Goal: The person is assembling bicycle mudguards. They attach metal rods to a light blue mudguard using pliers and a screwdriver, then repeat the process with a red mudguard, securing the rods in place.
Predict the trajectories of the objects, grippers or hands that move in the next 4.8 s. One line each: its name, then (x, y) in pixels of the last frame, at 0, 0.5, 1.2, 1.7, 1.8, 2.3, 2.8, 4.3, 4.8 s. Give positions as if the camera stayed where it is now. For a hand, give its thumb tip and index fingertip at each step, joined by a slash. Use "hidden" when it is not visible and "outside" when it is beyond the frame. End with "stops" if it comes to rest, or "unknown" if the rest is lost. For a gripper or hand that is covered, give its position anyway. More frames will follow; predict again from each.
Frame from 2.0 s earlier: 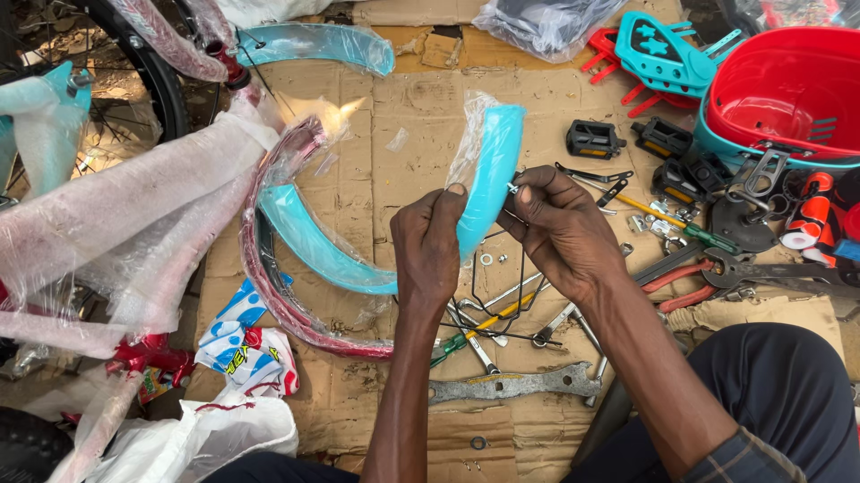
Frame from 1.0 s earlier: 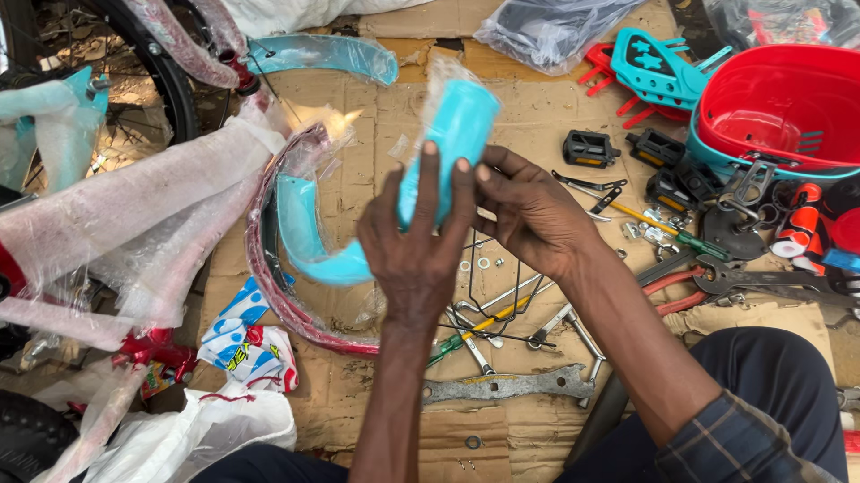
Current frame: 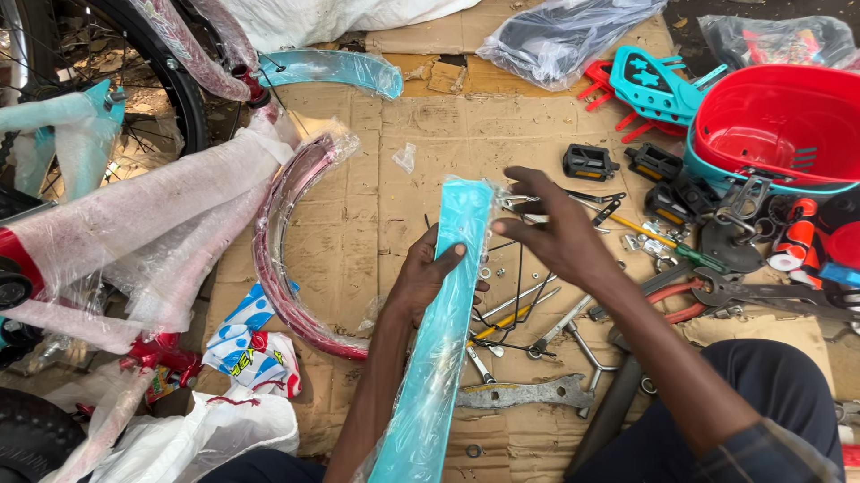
light blue plastic-wrapped mudguard: (433, 369) (433, 376) (432, 377) (433, 378) (431, 379) (433, 380) (433, 382) (404, 366) (426, 378)
black wire mudguard stay: hidden hidden hidden hidden hidden hidden hidden (519, 212) (545, 238)
left hand: (465, 247)/(468, 232) (466, 251)/(471, 238) (472, 257)/(471, 254) (467, 254)/(468, 256) (469, 253)/(467, 254) (471, 254)/(471, 252) (474, 259)/(469, 259) (408, 226)/(412, 217) (450, 256)/(455, 250)
right hand: (493, 226)/(506, 171) (484, 217)/(473, 186) (478, 257)/(470, 245) (481, 256)/(475, 248) (481, 258)/(476, 248) (487, 260)/(476, 251) (482, 252)/(487, 242) (521, 235)/(508, 231) (518, 338)/(485, 321)

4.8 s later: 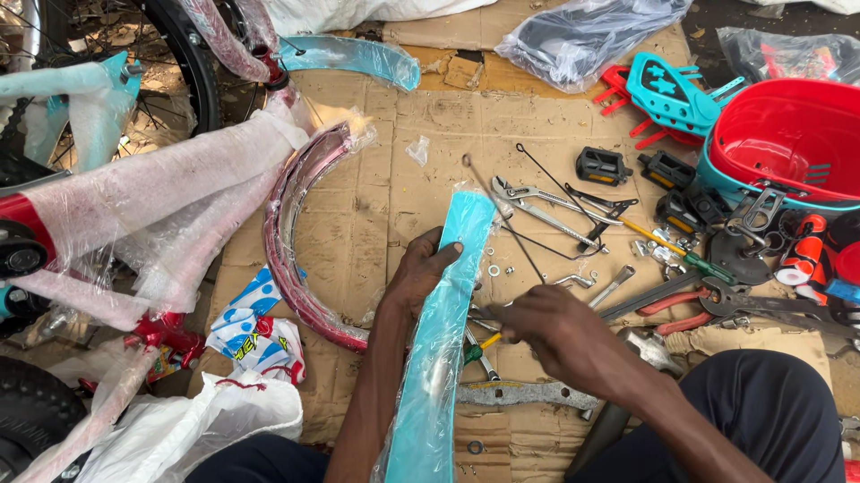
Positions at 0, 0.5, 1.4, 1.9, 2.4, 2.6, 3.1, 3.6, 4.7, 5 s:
light blue plastic-wrapped mudguard: (433, 369) (447, 379) stops
black wire mudguard stay: (500, 322) (466, 335) (494, 249) (485, 255) (492, 258) (491, 259) (493, 260) (486, 261) (490, 260) (496, 255)
left hand: (462, 248)/(467, 243) (492, 261)/(499, 256) (488, 267)/(491, 260) (481, 264)/(485, 269) (482, 262)/(485, 270) (484, 259)/(483, 271) (487, 262)/(488, 270) stops
right hand: (530, 333)/(498, 314) (473, 347)/(476, 324) (562, 249)/(557, 246) (546, 277)/(538, 272) (566, 272)/(561, 262) (544, 277)/(547, 271) (533, 257)/(529, 244) (502, 269)/(497, 261) (503, 271)/(502, 256) (501, 270)/(501, 254)

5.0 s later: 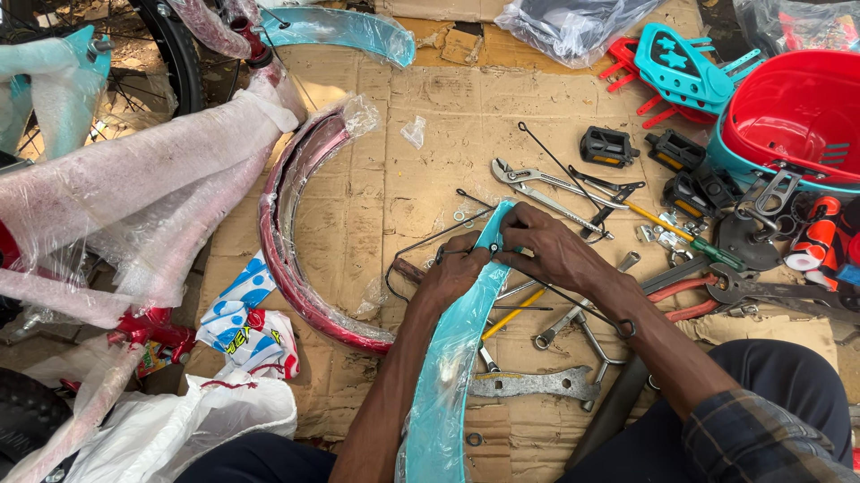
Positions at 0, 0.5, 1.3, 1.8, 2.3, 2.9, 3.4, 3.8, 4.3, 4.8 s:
light blue plastic-wrapped mudguard: (443, 370) (441, 372) (442, 367) (444, 368) (443, 367) (450, 369) (513, 330) (503, 197) (397, 228) (399, 228)
black wire mudguard stay: (493, 248) (490, 251) (487, 246) (482, 246) (482, 249) (497, 239) (609, 178) (564, 191) (493, 213) (485, 216)
left hand: (481, 253)/(485, 258) (484, 252)/(488, 253) (481, 253)/(486, 255) (484, 248)/(487, 245) (486, 249)/(484, 243) (496, 247)/(492, 234) (461, 213)/(460, 203) (269, 197)/(296, 196) (500, 209)/(503, 175) (491, 234)/(514, 208)
right hand: (498, 264)/(498, 247) (497, 256)/(495, 246) (496, 251)/(494, 241) (491, 246)/(492, 233) (492, 251)/(497, 239) (505, 220)/(520, 182) (610, 132)/(601, 119) (702, 108)/(725, 90) (481, 186)/(536, 155) (515, 163)/(522, 163)

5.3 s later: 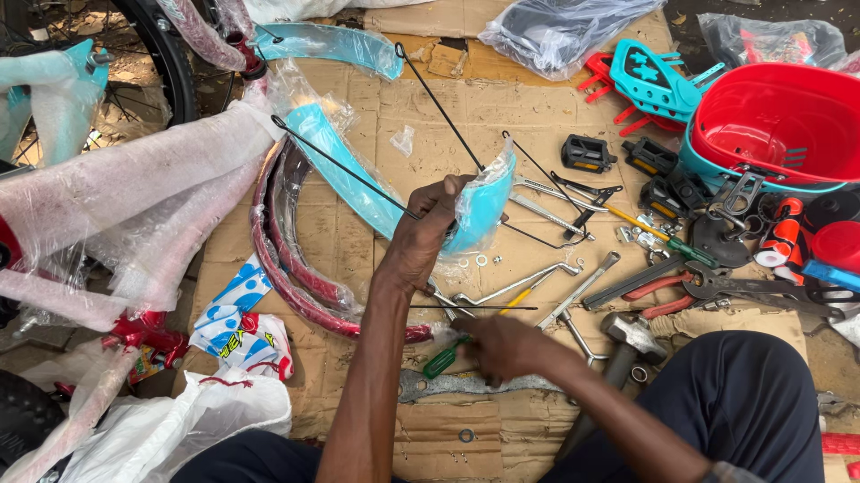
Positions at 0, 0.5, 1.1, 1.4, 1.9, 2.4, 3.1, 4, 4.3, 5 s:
light blue plastic-wrapped mudguard: (390, 217) (385, 213) (383, 207) (382, 205) (376, 203) (375, 202) (377, 206) (385, 214) (381, 215) (381, 205)
black wire mudguard stay: (454, 201) (450, 192) (449, 184) (439, 177) (437, 179) (434, 177) (443, 179) (405, 193) (409, 189) (418, 218)
yellow screwdriver with green handle: (484, 322) (560, 318) (607, 313) (610, 318) (601, 313) (603, 314) (605, 323) (580, 329) stops
left hand: (452, 183)/(489, 186) (462, 171)/(489, 187) (466, 166)/(477, 189) (455, 168)/(477, 179) (457, 165)/(481, 173) (456, 163)/(477, 169) (472, 171)/(492, 177) (486, 198)/(493, 191) (479, 182)/(494, 184) (492, 240)/(495, 195)
right hand: (462, 353)/(456, 337) (568, 360)/(559, 313) (650, 399)/(651, 342) (651, 401)/(650, 344) (647, 395)/(648, 341) (650, 396)/(650, 342) (663, 400)/(650, 348) (632, 404)/(624, 359) (629, 401)/(630, 352) (642, 408)/(636, 357)

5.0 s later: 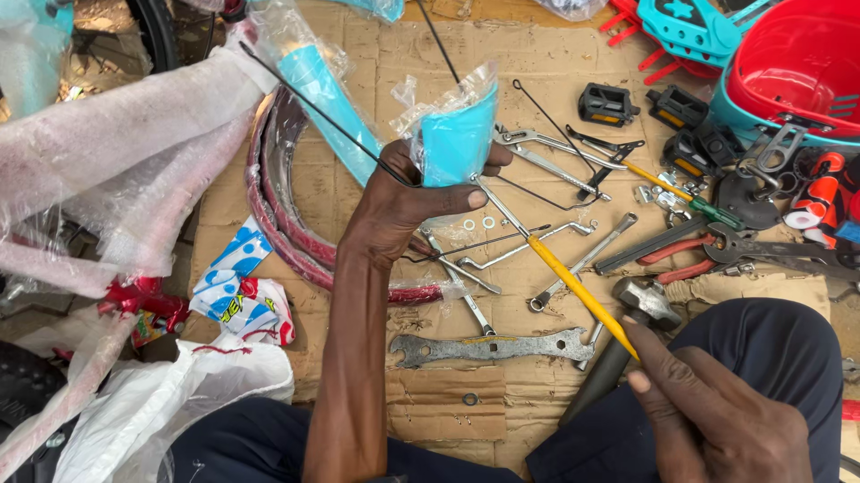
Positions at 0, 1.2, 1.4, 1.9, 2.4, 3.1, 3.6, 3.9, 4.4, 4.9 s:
light blue plastic-wrapped mudguard: (365, 164) (392, 173) (389, 170) (394, 181) (355, 223) (385, 350) (370, 361) (400, 359) (443, 293) (497, 315)
black wire mudguard stay: (406, 178) (423, 173) (425, 170) (445, 173) (499, 156) (483, 225) (485, 218) (477, 209) (487, 127) (440, 147)
yellow screwdriver with green handle: (585, 295) (609, 301) (600, 299) (602, 285) (550, 289) (475, 351) stops
silver slip-joint pliers: (544, 152) (544, 152) (544, 152) (544, 152) (544, 152) (542, 153) (561, 94) (579, 150) (563, 74) (471, 66)
left hand: (487, 202)/(492, 153) (486, 154)/(506, 161) (487, 151)/(503, 170) (503, 144)/(515, 172) (544, 98)/(530, 127) (537, 254)/(454, 208) (515, 248)/(453, 215) (508, 233)/(436, 192) (577, 448)/(593, 412) (410, 186)/(400, 176)
right hand: (642, 380)/(639, 328) (674, 388)/(672, 351) (662, 389)/(664, 351) (672, 361)/(636, 370) (549, 338)/(542, 338) (520, 180)/(529, 143) (553, 94)/(550, 79) (533, 152)/(530, 145) (522, 100)/(528, 81) (455, 111)/(451, 85)

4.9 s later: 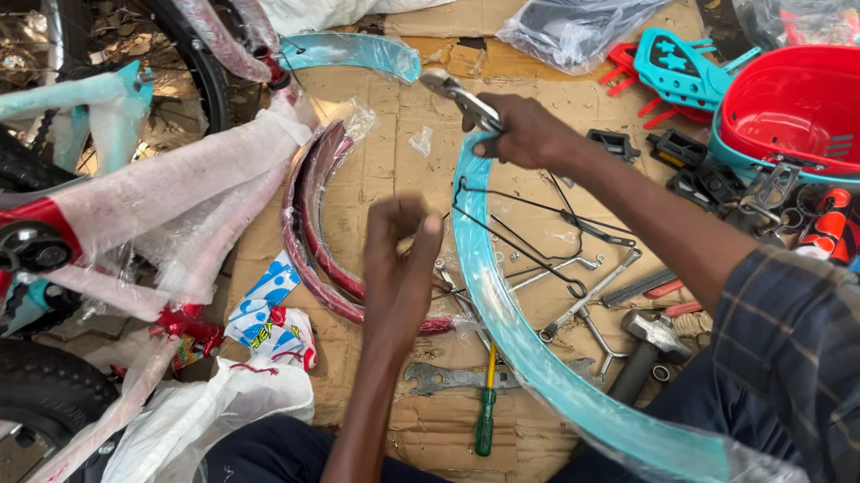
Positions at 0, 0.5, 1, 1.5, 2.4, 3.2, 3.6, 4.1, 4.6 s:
light blue plastic-wrapped mudguard: (517, 342) (544, 330) (571, 356) (556, 364) (535, 374) (544, 372) (548, 370) (546, 368) (553, 379)
black wire mudguard stay: (461, 185) (441, 208) (469, 215) (482, 228) (485, 235) (484, 236) (485, 236) (485, 235) (493, 239)
silver slip-joint pliers: (486, 117) (501, 106) (538, 270) (532, 264) (533, 270) (534, 272) (529, 270) (529, 263) (528, 281)
left hand: (433, 222)/(424, 213) (448, 217)/(457, 202) (469, 228)/(472, 219) (479, 231)/(479, 213) (483, 243)/(488, 234) (484, 238)/(486, 230) (488, 231)/(485, 234) (485, 240)/(485, 236) (488, 245)/(485, 231)
right hand: (474, 152)/(470, 130) (470, 120)/(478, 107) (522, 285)/(528, 282) (529, 283)/(531, 259) (539, 289)/(526, 245) (534, 288)/(540, 278) (544, 289)/(535, 244) (559, 276)/(553, 263) (521, 292)/(524, 312)

